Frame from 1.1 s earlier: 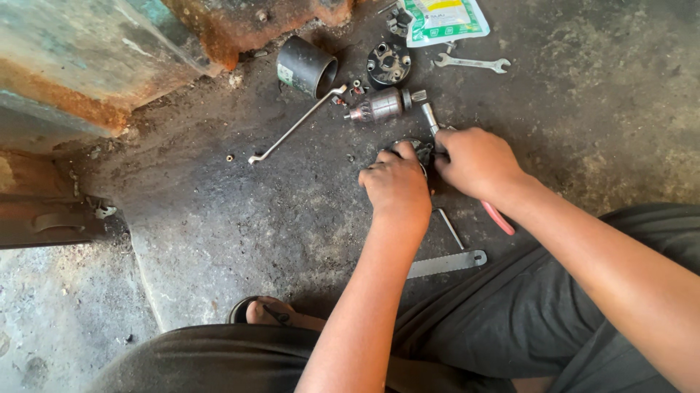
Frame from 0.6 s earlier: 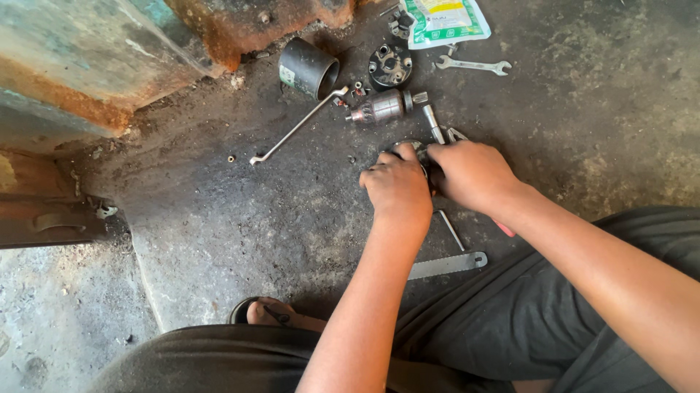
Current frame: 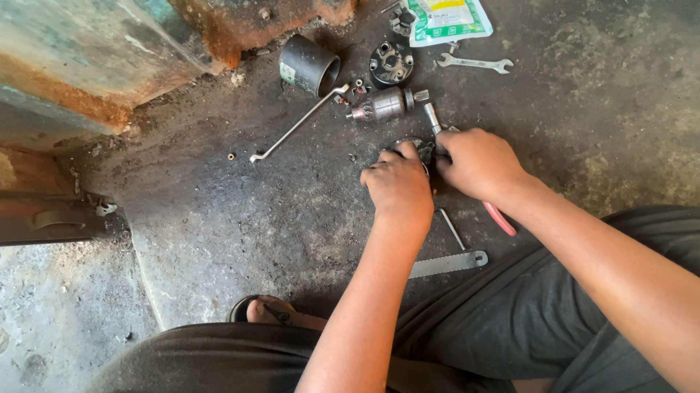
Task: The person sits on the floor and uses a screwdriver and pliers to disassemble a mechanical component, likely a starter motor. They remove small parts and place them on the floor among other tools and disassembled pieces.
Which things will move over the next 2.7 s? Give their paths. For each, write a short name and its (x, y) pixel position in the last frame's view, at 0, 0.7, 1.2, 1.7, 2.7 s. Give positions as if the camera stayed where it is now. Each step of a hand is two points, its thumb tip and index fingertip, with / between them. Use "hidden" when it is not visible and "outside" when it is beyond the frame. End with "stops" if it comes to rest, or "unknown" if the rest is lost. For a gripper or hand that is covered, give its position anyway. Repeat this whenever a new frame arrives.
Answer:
right hand: (443, 163)/(448, 156) (443, 162)/(447, 156) (435, 165)/(440, 158) (438, 170)/(440, 157) (435, 172)/(432, 153)

